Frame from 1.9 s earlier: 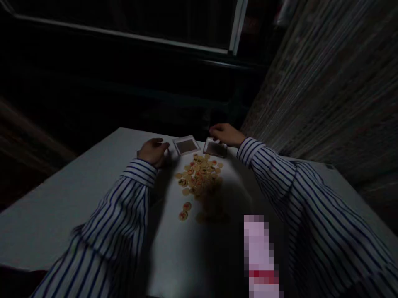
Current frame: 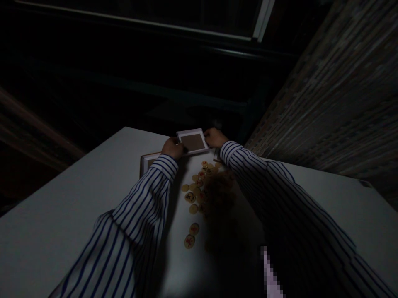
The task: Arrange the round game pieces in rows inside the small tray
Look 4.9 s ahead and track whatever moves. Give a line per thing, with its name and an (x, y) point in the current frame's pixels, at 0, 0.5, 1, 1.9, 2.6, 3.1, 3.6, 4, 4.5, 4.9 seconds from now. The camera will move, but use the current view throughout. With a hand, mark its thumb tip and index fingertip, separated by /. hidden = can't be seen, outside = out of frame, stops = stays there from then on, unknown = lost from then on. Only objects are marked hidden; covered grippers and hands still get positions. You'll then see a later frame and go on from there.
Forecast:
small white tray with brown base: (193, 142) (192, 136) (194, 138) (200, 139) (208, 139) (227, 147) (243, 154) (252, 160) (265, 167) (273, 174)
left hand: (183, 145)/(181, 142) (180, 141)/(179, 134) (179, 144)/(178, 132) (182, 145)/(180, 129) (186, 142)/(182, 128) (202, 148)/(197, 133) (216, 152)/(213, 139) (225, 157)/(224, 145) (239, 164)/(238, 153) (243, 171)/(245, 160)
right hand: (205, 142)/(202, 142) (209, 136)/(203, 133) (211, 136)/(206, 132) (217, 133)/(212, 128) (225, 136)/(219, 129) (240, 144)/(235, 136) (255, 152)/(249, 142) (261, 158)/(255, 146) (272, 167)/(266, 153) (281, 175)/(275, 162)

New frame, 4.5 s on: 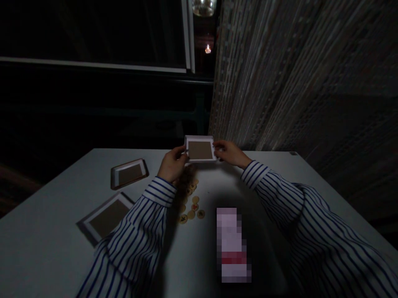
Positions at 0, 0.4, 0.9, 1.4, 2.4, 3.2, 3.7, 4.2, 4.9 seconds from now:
small white tray with brown base: (200, 149) (207, 154) (212, 161) (215, 167) (221, 179) (222, 181) stops
left hand: (187, 154)/(188, 148) (193, 161)/(195, 153) (198, 168)/(200, 159) (203, 176)/(204, 167) (210, 187)/(210, 180) unknown
right hand: (216, 153)/(211, 145) (223, 158)/(219, 150) (228, 164)/(223, 156) (231, 171)/(227, 163) (235, 183)/(233, 176) (237, 185)/(232, 179) (237, 185)/(234, 179) (235, 191)/(232, 183) (236, 190)/(233, 184)

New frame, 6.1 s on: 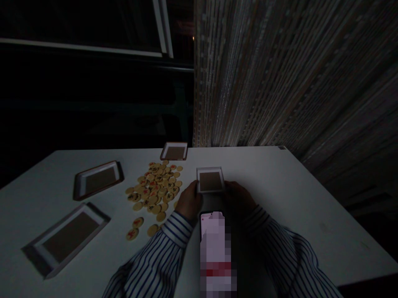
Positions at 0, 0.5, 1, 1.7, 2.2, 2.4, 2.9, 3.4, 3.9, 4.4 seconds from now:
left hand: (199, 194)/(200, 181) (199, 193)/(201, 181) (197, 193)/(198, 180) (165, 189)/(164, 180) (150, 204)/(152, 195) (155, 208)/(157, 199) (168, 214)/(172, 205) (173, 219)/(180, 208) stops
right hand: (222, 191)/(219, 184) (222, 191)/(219, 183) (224, 190)/(223, 179) (227, 187)/(225, 179) (223, 193)/(220, 188) (220, 196)/(217, 191) (204, 205)/(201, 198) (191, 216)/(188, 210) (186, 225)/(189, 222) (186, 225)/(189, 222)

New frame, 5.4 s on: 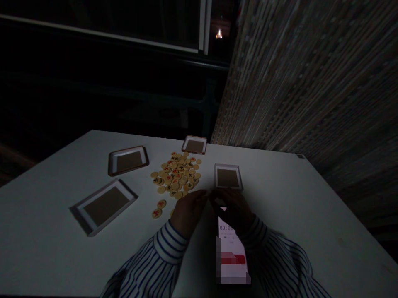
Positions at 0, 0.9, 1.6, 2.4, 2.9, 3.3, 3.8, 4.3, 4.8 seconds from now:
left hand: (206, 197)/(207, 192) (217, 189)/(216, 185) (225, 183)/(224, 180) (226, 183)/(226, 181) (225, 183)/(226, 182) (229, 180)/(230, 180) (239, 175)/(238, 175) (237, 169)/(236, 168) (235, 169)/(233, 172)
right hand: (214, 201)/(210, 197) (221, 194)/(218, 190) (228, 189)/(225, 183) (234, 186)/(230, 180) (233, 186)/(228, 181) (235, 185)/(231, 181) (241, 180)/(238, 176) (239, 172)/(236, 170) (236, 172)/(234, 171)

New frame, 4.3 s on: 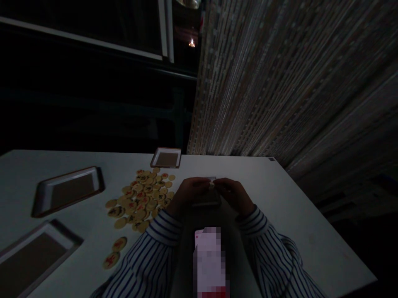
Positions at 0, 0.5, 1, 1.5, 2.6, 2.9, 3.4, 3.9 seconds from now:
left hand: (212, 185)/(212, 183) (210, 184)/(210, 187) (212, 185)/(212, 184) (212, 185)/(213, 185) (207, 188)/(209, 187) (204, 187)/(207, 186) (207, 191)/(210, 190) (210, 194)/(213, 197)
right hand: (215, 188)/(212, 185) (212, 187)/(210, 186) (212, 189)/(207, 186) (213, 190)/(208, 185) (217, 194)/(213, 191) (219, 197)/(215, 194) (218, 200)/(215, 198) (218, 201)/(216, 199)

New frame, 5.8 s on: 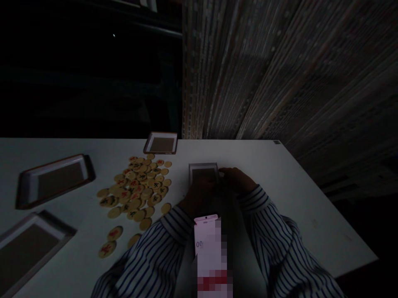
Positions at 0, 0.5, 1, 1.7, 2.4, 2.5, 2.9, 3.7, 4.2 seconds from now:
left hand: (218, 188)/(224, 189) (216, 189)/(224, 190) (216, 188)/(223, 189) (218, 189)/(225, 189) (219, 189)/(224, 189) (219, 189)/(224, 189) (218, 188)/(224, 189) (189, 190)/(192, 181) (191, 199)/(196, 190)
right hand: (221, 179)/(216, 173) (220, 179)/(216, 174) (220, 180)/(216, 173) (220, 179)/(216, 174) (220, 180)/(215, 173) (219, 179)/(215, 173) (220, 179)/(216, 174) (223, 186)/(220, 176) (222, 194)/(220, 181)

